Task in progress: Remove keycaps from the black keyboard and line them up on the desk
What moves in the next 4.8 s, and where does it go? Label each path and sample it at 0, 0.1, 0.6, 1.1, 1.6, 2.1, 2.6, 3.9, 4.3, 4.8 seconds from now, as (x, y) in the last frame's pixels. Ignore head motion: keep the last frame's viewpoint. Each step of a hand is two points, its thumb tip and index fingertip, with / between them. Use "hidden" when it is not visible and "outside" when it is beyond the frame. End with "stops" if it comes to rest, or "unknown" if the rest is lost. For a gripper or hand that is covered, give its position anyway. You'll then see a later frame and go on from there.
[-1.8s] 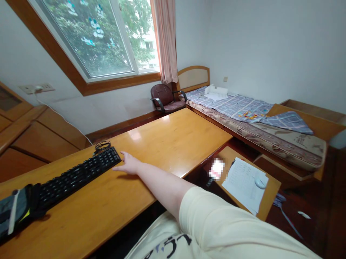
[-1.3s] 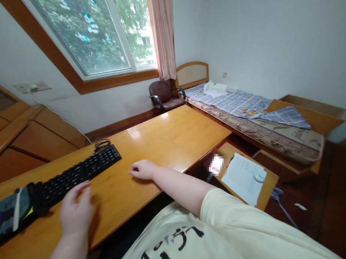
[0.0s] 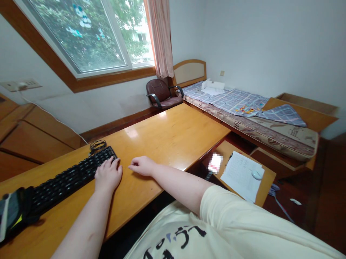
left hand: (121, 166)/(119, 159) (121, 167)/(119, 161) (130, 173)/(130, 170) (129, 173)/(131, 171) (128, 173)/(130, 172) (104, 178)/(99, 172) (75, 195)/(66, 188) (116, 174)/(103, 165) (120, 174)/(109, 166) (122, 173)/(110, 166)
right hand: (128, 168)/(132, 169) (128, 168)/(132, 169) (129, 167)/(132, 169) (128, 168)/(132, 169) (129, 168)/(132, 170) (128, 169)/(133, 171) (114, 177)/(112, 160) (136, 158)/(138, 144) (134, 164)/(137, 144) (133, 165)/(137, 148)

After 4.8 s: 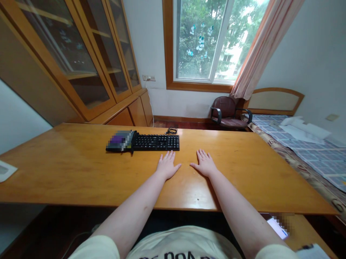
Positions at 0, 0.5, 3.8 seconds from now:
black keyboard: (144, 142) (144, 142) (193, 150)
folded grey and yellow cloth: (121, 141) (121, 141) (171, 148)
small purple cloth: (117, 140) (117, 140) (166, 147)
right hand: (190, 164)/(197, 151) (191, 165)/(198, 152) (225, 145)/(230, 151)

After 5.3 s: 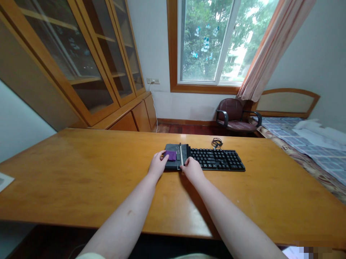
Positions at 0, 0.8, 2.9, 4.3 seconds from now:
small purple cloth: (171, 155) (171, 155) (272, 170) (273, 172)
thin cream-handled brush: (181, 155) (252, 158) (248, 162) (248, 162)
black wire keycap puller: (178, 156) (178, 156) (178, 156) (167, 149)
right hand: (182, 167)/(186, 165) (255, 169)/(255, 169) (276, 168)/(276, 167) (185, 171)/(182, 158)

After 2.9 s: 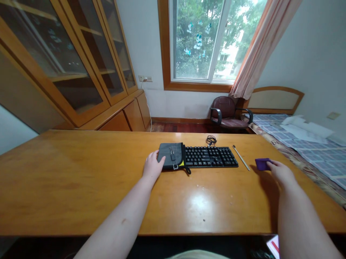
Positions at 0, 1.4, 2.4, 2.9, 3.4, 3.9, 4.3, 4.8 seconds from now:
folded grey and yellow cloth: (171, 155) (171, 155) (263, 135) (252, 146) stops
black wire keycap puller: (174, 158) (160, 148) (161, 150) (161, 150) (161, 150) (161, 152) (192, 164) (248, 157)
left hand: (163, 156)/(160, 150) (160, 154)/(159, 150) (156, 153)/(156, 151) (156, 152)/(156, 151) (156, 152)/(156, 150) (163, 159)/(164, 155) (192, 191)/(201, 188) (178, 165)/(181, 162)
right hand: (266, 162)/(266, 161) (180, 170)/(177, 156) (270, 143)/(271, 141) (247, 148)/(248, 147) (249, 156)/(250, 152) (249, 151)/(253, 150) (190, 170)/(191, 175) (249, 155)/(251, 155)

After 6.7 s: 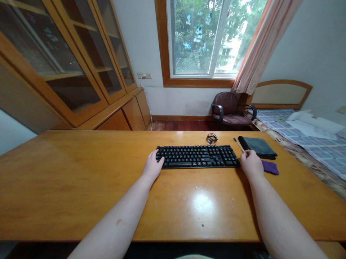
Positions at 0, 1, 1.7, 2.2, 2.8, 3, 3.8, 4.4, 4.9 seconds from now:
black keyboard: (197, 157) (193, 159) (188, 159) stops
thin cream-handled brush: (242, 149) (232, 151) (221, 156) (226, 162) (219, 159) (219, 161) (237, 185) (237, 172) (251, 173)
left hand: (162, 157)/(159, 150) (162, 157)/(160, 149) (178, 169)/(174, 153) (177, 169)/(174, 156) stops
right hand: (244, 154)/(244, 152) (230, 151)/(227, 146) (219, 153)/(219, 158) (224, 157)/(228, 166) (216, 158)/(219, 165) (216, 160)/(221, 168) (233, 178)/(231, 186) (240, 169)/(238, 171) (251, 168)/(249, 171)

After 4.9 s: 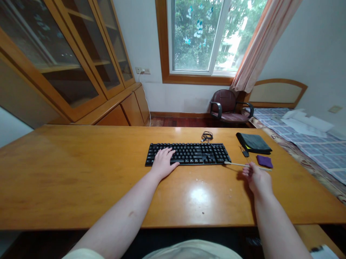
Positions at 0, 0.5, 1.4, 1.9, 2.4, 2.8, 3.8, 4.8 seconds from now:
thin cream-handled brush: (247, 166) (262, 155) (251, 158) (251, 158) (245, 160) (223, 164) (228, 151) (204, 152)
right hand: (247, 161)/(245, 165) (261, 151)/(259, 154) (249, 150)/(244, 155) (247, 152)/(244, 156) (241, 155)/(238, 159) (220, 164)/(219, 164) (225, 149)/(221, 151) (202, 154)/(199, 148)

